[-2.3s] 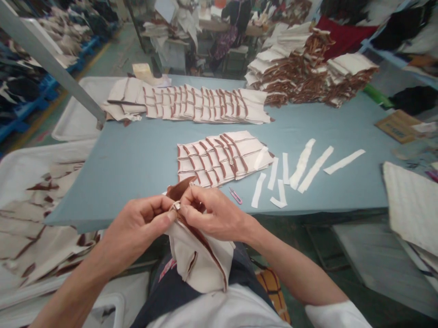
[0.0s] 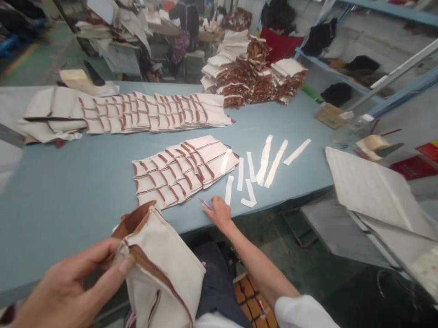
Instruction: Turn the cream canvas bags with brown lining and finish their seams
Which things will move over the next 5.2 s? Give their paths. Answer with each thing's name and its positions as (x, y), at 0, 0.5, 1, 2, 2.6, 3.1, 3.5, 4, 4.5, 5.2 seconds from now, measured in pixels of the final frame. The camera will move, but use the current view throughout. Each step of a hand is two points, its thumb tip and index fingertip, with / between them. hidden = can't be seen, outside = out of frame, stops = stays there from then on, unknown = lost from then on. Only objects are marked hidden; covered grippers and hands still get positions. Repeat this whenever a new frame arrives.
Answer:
cream canvas bag with brown lining: hidden (147, 274) (121, 282) (117, 280) (118, 275) (121, 274) (124, 269) (138, 271) (136, 284) (143, 290)
pink thread snips: (206, 205) (201, 202) (145, 262) (131, 256) (129, 253) (130, 247) (129, 251) (143, 234) (149, 247) (140, 256)
right hand: (207, 208)/(211, 201) (194, 205)/(198, 212) (135, 268)/(133, 284) (125, 253)/(133, 269) (117, 251)/(126, 264) (125, 246)/(129, 256) (123, 252)/(132, 251) (134, 243)/(139, 248) (140, 252)/(145, 251) (133, 266)/(135, 264)

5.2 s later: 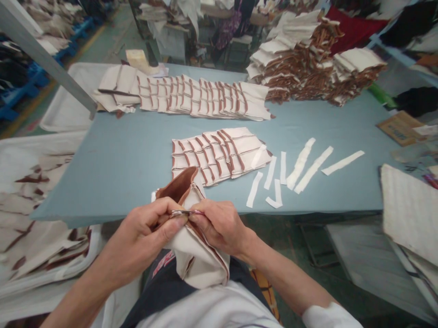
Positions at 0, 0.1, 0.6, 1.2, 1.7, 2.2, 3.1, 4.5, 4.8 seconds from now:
cream canvas bag with brown lining: (195, 239) (196, 239) (195, 243) (187, 229) (187, 227) (188, 225) (189, 219) (189, 227) (191, 233)
pink thread snips: (190, 213) (191, 214) (187, 212) (206, 252) (206, 245) (199, 245) (209, 237) (198, 223) (199, 224)
left hand: (185, 216)/(178, 233) (185, 218)/(177, 235) (185, 220)/(180, 233) (170, 243)/(191, 247) (169, 238)/(190, 242) (179, 238)/(196, 243) (180, 235)/(195, 237) (176, 222)/(187, 215) (181, 224)/(194, 219)
right hand: (192, 218)/(186, 219) (191, 218)/(187, 220) (186, 219)/(185, 218) (208, 245)/(199, 231) (207, 239)/(200, 226) (200, 238)/(194, 230) (206, 230)/(204, 223) (199, 223)/(198, 229) (198, 224)/(195, 231)

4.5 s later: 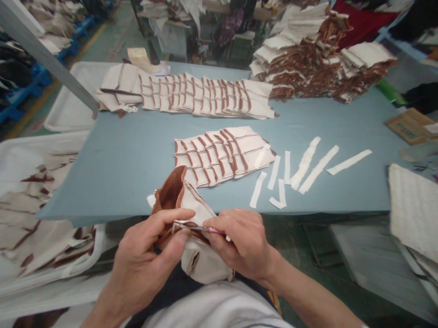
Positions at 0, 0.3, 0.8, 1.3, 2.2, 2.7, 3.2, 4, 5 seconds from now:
cream canvas bag with brown lining: (195, 232) (197, 239) (200, 240) (198, 245) (198, 242) (199, 245) (208, 253) (215, 254) (216, 263)
pink thread snips: (205, 229) (205, 229) (208, 236) (203, 235) (211, 235) (225, 231) (235, 225) (227, 218) (215, 211)
left hand: (181, 227)/(192, 219) (186, 228)/(199, 223) (183, 234)/(198, 225) (186, 232)/(196, 221) (188, 228)/(181, 229) (185, 233)/(196, 242) (201, 235)/(210, 242) (204, 235)/(211, 243) (202, 235)/(203, 255)
right hand: (206, 229)/(204, 234) (205, 230)/(201, 236) (212, 236)/(206, 238) (203, 238)/(198, 240) (211, 240)/(203, 240) (223, 233)/(217, 238) (213, 242)/(233, 248) (221, 239)/(236, 241) (212, 240)/(228, 232)

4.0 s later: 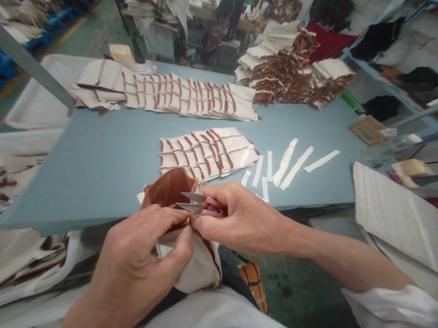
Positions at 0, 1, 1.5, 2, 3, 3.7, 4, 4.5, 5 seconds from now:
cream canvas bag with brown lining: (192, 239) (194, 249) (196, 247) (196, 243) (199, 246) (198, 236) (196, 232) (190, 228) (189, 215)
pink thread snips: (204, 205) (194, 200) (200, 197) (207, 216) (199, 198) (203, 197) (202, 196) (194, 187) (221, 192)
left hand: (182, 221)/(190, 230) (181, 224)/(183, 244) (181, 227)/(183, 248) (183, 228)/(188, 247) (181, 224)/(184, 241) (189, 214)/(193, 226) (182, 208)/(188, 223) (171, 202)/(173, 210) (163, 196)/(162, 208)
right hand: (198, 224)/(212, 224) (190, 227)/(206, 219) (190, 224)/(213, 216) (194, 225)/(193, 229) (193, 228)/(209, 218) (185, 211)/(209, 213) (185, 203)/(202, 207) (167, 196)/(184, 196) (213, 191)/(217, 188)

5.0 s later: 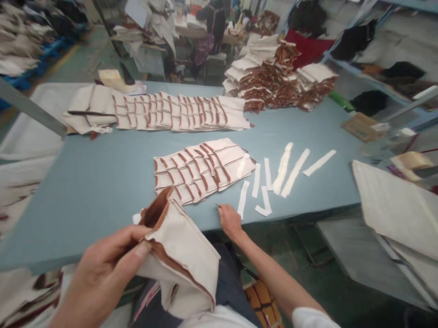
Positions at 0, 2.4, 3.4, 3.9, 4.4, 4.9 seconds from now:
cream canvas bag with brown lining: (181, 255) (114, 310) (120, 303) (119, 303) (109, 327) (139, 296)
left hand: (151, 238)/(151, 249) (72, 284)/(93, 261) (93, 260)/(85, 289) (58, 276)/outside (72, 282)/(100, 275) (106, 250)/(113, 268)
right hand: (212, 208)/(216, 204) (91, 273)/(102, 268) (108, 265)/(115, 268) (139, 218)/(160, 219) (56, 314)/(102, 283) (89, 279)/(128, 248)

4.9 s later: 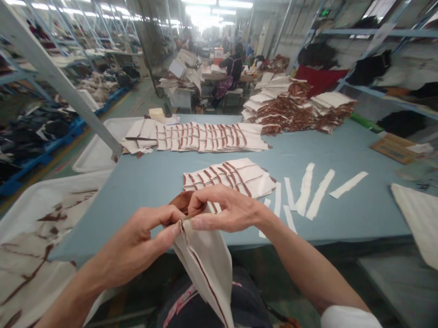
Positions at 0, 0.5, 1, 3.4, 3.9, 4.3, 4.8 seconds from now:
cream canvas bag with brown lining: (204, 257) (194, 268) (195, 285) hidden hidden hidden (203, 238)
white fabric strip: (264, 184) (264, 184) (264, 184) (271, 167) (272, 148) (247, 156) (194, 197)
left hand: (183, 223)/(181, 241) (178, 239)/(182, 260) (175, 262)/(178, 277) unknown
right hand: (183, 233)/(195, 224) (179, 250)/(192, 240) (177, 265)/(194, 253) (262, 170)/(266, 171) (259, 161)/(262, 168) (241, 173)/(243, 190) (200, 213)/(206, 221)

